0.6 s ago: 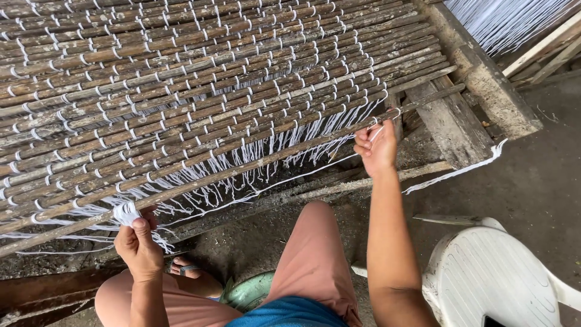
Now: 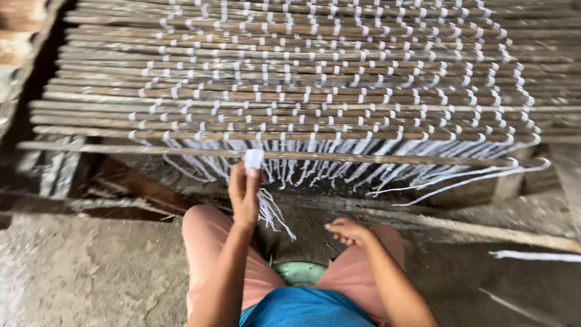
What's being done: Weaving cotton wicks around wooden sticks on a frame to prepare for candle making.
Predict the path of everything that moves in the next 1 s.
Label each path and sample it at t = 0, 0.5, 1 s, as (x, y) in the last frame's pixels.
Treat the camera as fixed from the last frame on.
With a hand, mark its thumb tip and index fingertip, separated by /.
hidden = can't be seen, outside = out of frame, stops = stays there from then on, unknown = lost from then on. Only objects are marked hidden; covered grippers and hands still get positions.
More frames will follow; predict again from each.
right hand: (327, 222)/(331, 228) (271, 165)/(270, 164) (270, 174)/(274, 168)

